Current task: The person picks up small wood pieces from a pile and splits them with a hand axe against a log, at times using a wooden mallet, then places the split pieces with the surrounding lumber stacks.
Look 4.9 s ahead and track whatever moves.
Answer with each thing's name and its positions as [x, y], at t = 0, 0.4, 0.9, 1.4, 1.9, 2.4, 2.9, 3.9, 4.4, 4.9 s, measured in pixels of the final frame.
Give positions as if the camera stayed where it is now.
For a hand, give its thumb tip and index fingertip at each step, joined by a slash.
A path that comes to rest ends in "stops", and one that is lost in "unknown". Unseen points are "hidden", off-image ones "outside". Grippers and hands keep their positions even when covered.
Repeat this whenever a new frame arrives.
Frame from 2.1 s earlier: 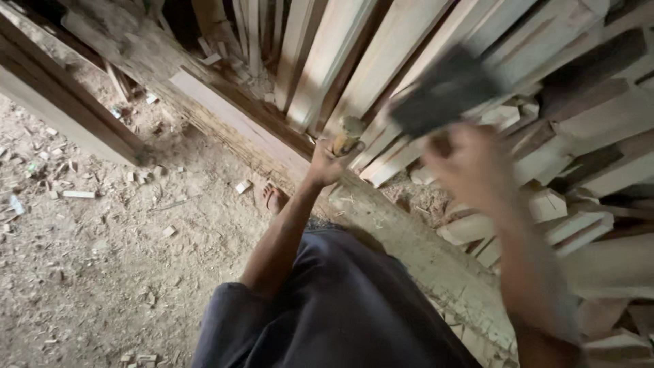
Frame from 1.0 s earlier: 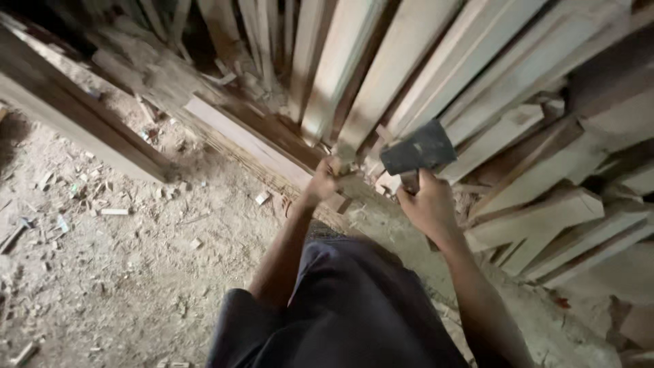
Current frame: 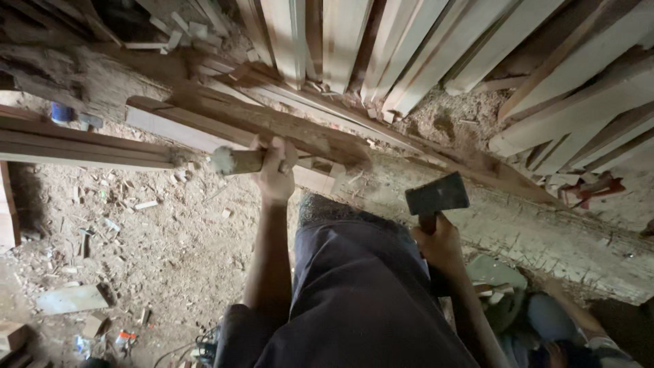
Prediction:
hand axe with dark head: [433, 210] [426, 195] [435, 199] [438, 180] [349, 154] [359, 162] [320, 154] [215, 130] [213, 127] [225, 132]
wooden-handled chisel: [250, 160] [263, 183] [253, 157] [261, 175] [206, 154] [194, 122] [199, 153] [223, 140] [221, 155] [229, 150]
short notched wooden plank: [233, 143] [233, 143] [242, 143] [311, 193] [318, 179] [322, 184] [288, 196] stops
left hand: [281, 144]/[275, 157] [297, 159]/[290, 165] [278, 146]/[278, 133] [278, 176]/[274, 162] [220, 151]/[216, 156] [215, 131]/[211, 143] [224, 150]/[219, 146] [247, 140]/[249, 139] [244, 141]/[246, 137] [245, 136]/[242, 130]
right hand: [416, 226]/[424, 225] [411, 216]/[420, 214] [421, 220]/[431, 217] [409, 197]/[418, 191] [330, 173]/[345, 166] [333, 176]/[351, 171] [295, 173]/[307, 165] [245, 162]/[253, 152] [234, 162]/[248, 153] [242, 164]/[250, 146]

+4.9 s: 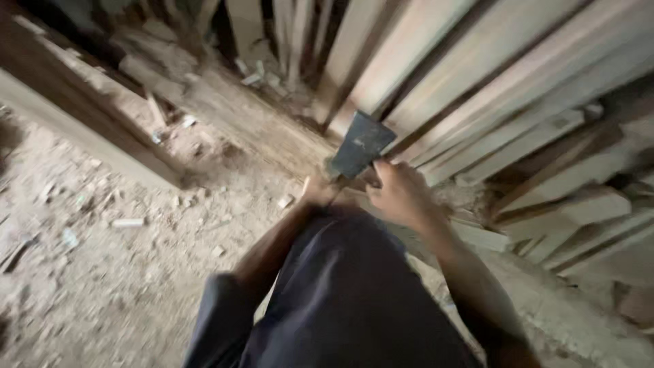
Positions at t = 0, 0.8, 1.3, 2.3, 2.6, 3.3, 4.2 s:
hand axe with dark head: [365, 153] [416, 191] [414, 200] [395, 203] [390, 203] [417, 182] [403, 95]
wooden-handled chisel: [329, 174] [309, 151] [331, 182] [295, 181] [285, 147] [358, 128] [359, 128]
short notched wooden plank: [409, 220] [411, 214] [416, 218] [389, 214] [387, 214] [403, 202] [403, 202]
left hand: [350, 166]/[346, 161] [333, 144]/[321, 154] [360, 188]/[345, 186] [313, 185]/[306, 183] [303, 146]/[296, 154] [372, 131]/[369, 135] [374, 137]/[367, 136]
right hand: [369, 182]/[380, 170] [393, 202]/[412, 196] [392, 210]/[406, 203] [384, 221]/[394, 213] [378, 221]/[386, 209] [398, 194]/[407, 181] [396, 121]/[405, 104]

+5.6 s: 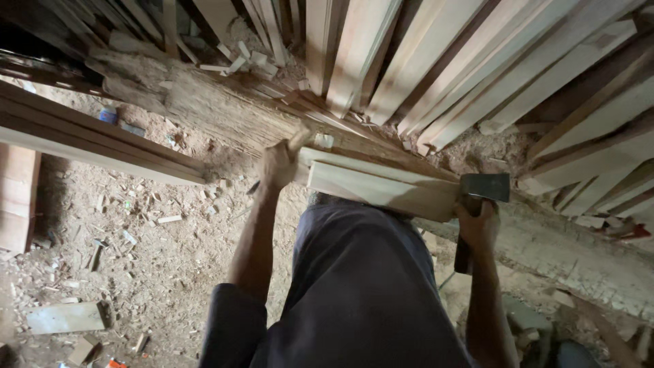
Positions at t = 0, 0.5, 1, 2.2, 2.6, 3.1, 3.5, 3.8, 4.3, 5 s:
hand axe with dark head: [478, 199] [462, 194] [446, 192] [490, 168] [427, 68] [476, 51] [517, 37] [425, 107] [455, 205] [449, 217]
wooden-handled chisel: [289, 149] [293, 177] [221, 169] [387, 121] [387, 120] [390, 121] [388, 124] [383, 139] [345, 111] [349, 121]
short notched wooden plank: [380, 186] [358, 184] [338, 174] [289, 161] [289, 161] [289, 161] [289, 161] [289, 161] [290, 167] [282, 165]
left hand: [301, 155]/[298, 149] [289, 167]/[290, 168] [235, 161]/[225, 172] [404, 124]/[395, 132] [404, 125]/[397, 124] [404, 124]/[397, 123] [407, 127]/[396, 132] [404, 137]/[394, 135] [365, 120]/[357, 128] [373, 125]/[373, 128]
right hand: [454, 202]/[477, 193] [437, 199]/[458, 193] [417, 200]/[434, 201] [466, 187]/[479, 178] [441, 86]/[448, 72] unknown

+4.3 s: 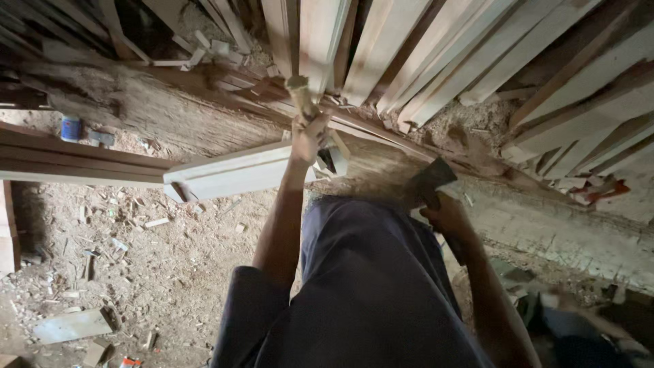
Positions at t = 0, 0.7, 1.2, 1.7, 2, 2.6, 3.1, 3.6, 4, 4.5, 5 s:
wooden-handled chisel: [305, 107] [309, 119] [260, 168] [252, 169] [261, 164] [341, 144] [431, 163] [414, 192] [410, 187] [394, 191] [402, 182]
short notched wooden plank: [255, 171] [246, 170] [254, 167] [247, 163] [261, 157] [345, 135] [440, 144] [512, 116] [524, 74] [516, 62] [516, 62]
left hand: [327, 114]/[320, 124] [335, 121]/[335, 124] [270, 181]/[255, 141] [258, 184]/[257, 141] [263, 179]/[267, 136] [337, 160]/[364, 122] [434, 164]/[448, 123] [413, 202]/[422, 176] [413, 197]/[421, 173] [410, 193]/[410, 164] [417, 189]/[415, 164]
right hand: [418, 207]/[425, 200] [338, 144]/[333, 122] [340, 147]/[337, 126] [302, 131]/[311, 96] [346, 143]/[375, 113] [472, 167]/[471, 158] [568, 207]/[595, 159] [554, 126]/[562, 90] [619, 58]/[633, 35] outside [545, 142]/[558, 125]

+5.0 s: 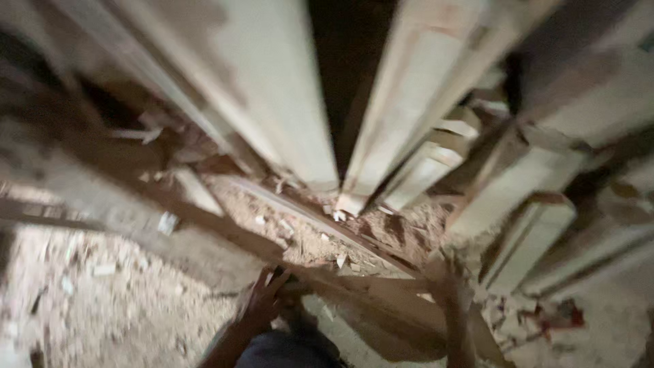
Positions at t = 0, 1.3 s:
wooden-handled chisel: [271, 289] outside
long pale wooden plank: [268, 82] [194, 101]
left hand: [288, 299]/[289, 271] outside
right hand: [437, 265]/[451, 249] [36, 275]/[40, 231]

